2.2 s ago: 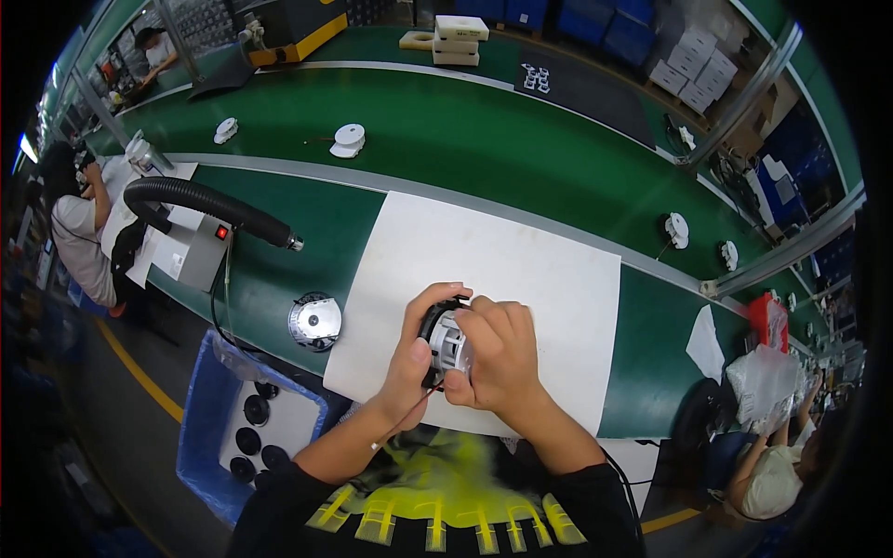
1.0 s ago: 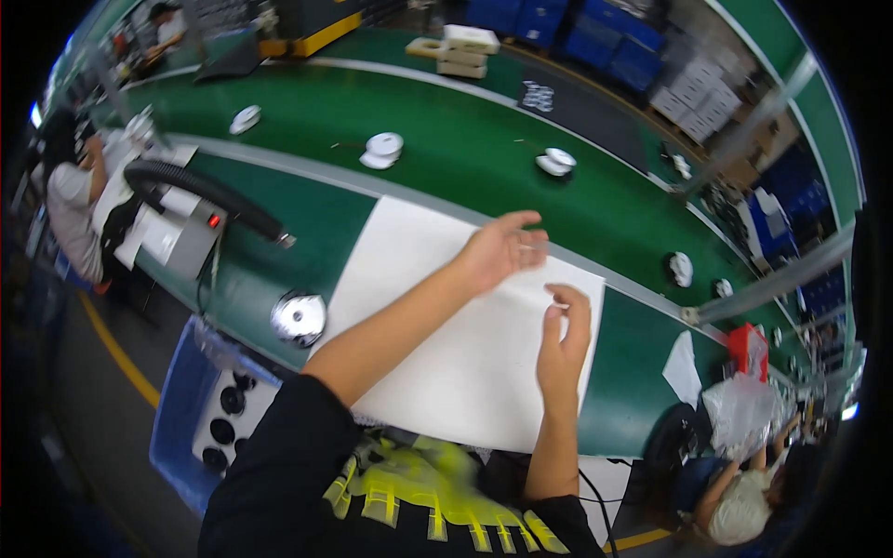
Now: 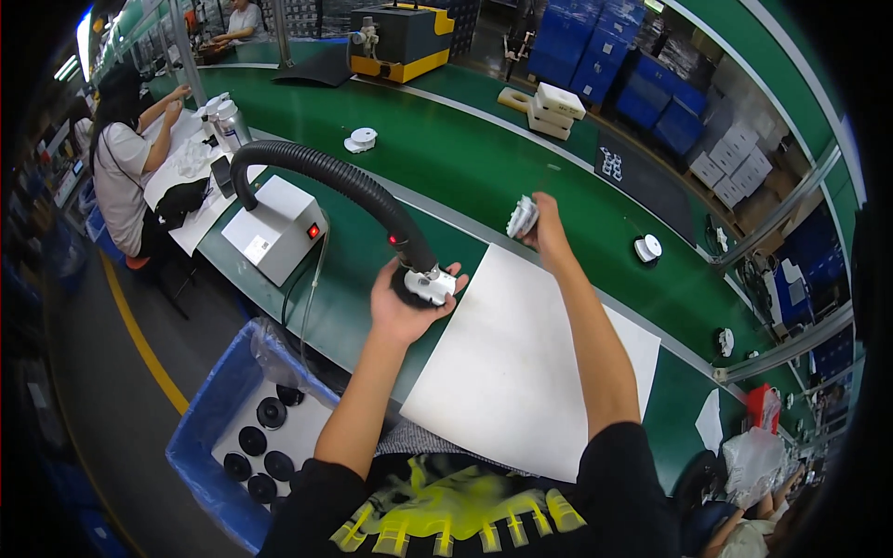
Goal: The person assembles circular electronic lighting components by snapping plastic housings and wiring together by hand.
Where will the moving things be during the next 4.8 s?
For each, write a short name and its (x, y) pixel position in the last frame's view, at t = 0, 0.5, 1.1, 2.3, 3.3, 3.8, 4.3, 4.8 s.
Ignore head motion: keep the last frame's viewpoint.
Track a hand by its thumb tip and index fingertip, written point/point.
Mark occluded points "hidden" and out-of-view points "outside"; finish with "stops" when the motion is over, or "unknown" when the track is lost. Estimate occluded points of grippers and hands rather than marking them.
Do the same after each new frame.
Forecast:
black round base with white plate: (423, 285) (359, 387) (469, 310) (554, 372) (612, 229) (621, 232) stops
white plastic housing with wire: (522, 218) (450, 306) (588, 356) (571, 380) (615, 216) (626, 225) stops
white plastic housing with wire: (360, 139) (360, 139) (360, 139) (360, 139) (360, 139) (360, 139) (360, 139) (471, 184)
black round base with white plate: (272, 413) (272, 413) (272, 413) (272, 413) (272, 413) (272, 413) (302, 411) (354, 307)
black round base with white plate: (290, 392) (290, 392) (290, 392) (290, 392) (290, 392) (290, 392) (309, 361) (342, 310)
left hand: (393, 262)/(429, 252) (318, 366)/(356, 347) (427, 275)/(471, 272) (553, 372)/(565, 340) (358, 421)/(366, 416) (309, 398)/(286, 388) (314, 405)/(299, 388) (374, 344)/(362, 298)
right hand: (537, 200)/(529, 195) (459, 277)/(436, 271) (586, 321)/(556, 306) (551, 397)/(564, 361) (604, 210)/(615, 197) (586, 278)/(587, 246) (538, 359)/(542, 343) (481, 187)/(498, 176)

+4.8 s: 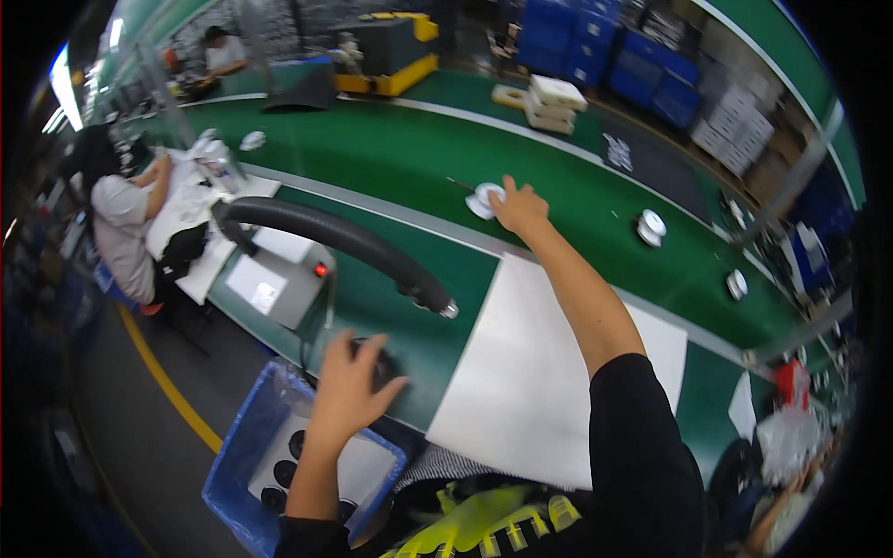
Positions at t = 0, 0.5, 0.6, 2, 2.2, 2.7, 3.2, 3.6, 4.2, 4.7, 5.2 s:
white plastic housing with wire: (486, 199) (516, 212) (550, 224) (636, 412) (656, 423) (613, 451) (610, 442) (616, 453) (642, 385) (675, 261) (675, 261)
black round base with white plate: (374, 365) (400, 385) (438, 355) (483, 331) (495, 384) (554, 434) (593, 438) (592, 440) (627, 377) (663, 263) (663, 263)
black round base with white plate: (361, 352) (382, 348) (382, 348) (382, 348) (382, 348) (382, 348) (382, 348) (382, 348) (382, 348) (382, 348) (388, 342)
left hand: (400, 386)/(382, 341) (383, 362)/(403, 334) (400, 330)/(437, 313) (427, 295)/(471, 282) (426, 337)/(481, 322) (469, 378)/(520, 354) (518, 405)/(545, 367) (530, 419)/(545, 373) (590, 340)/(597, 333) (574, 246)/(592, 250) (377, 332)/(360, 309)
right hand: (495, 198)/(512, 183) (521, 198)/(531, 184) (569, 206)/(550, 203) (615, 354)/(586, 336) (628, 370)/(593, 365) (547, 444)/(556, 398) (537, 434)/(557, 393) (540, 441)/(556, 401) (612, 394)/(617, 346) (639, 413)/(643, 394) (596, 400)/(594, 386)

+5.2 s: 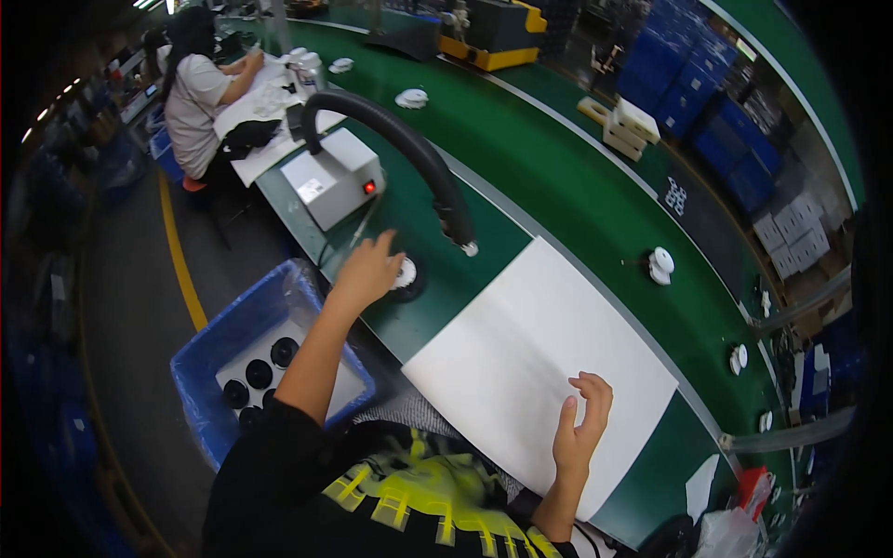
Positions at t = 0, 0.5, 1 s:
black round base with white plate: (403, 275) (429, 316) (482, 299)
left hand: (397, 261)/(389, 235) (422, 315)/(439, 278) (450, 277)/(484, 266)
right hand: (573, 399)/(575, 386) (583, 420)/(583, 410) (595, 422)/(593, 417)

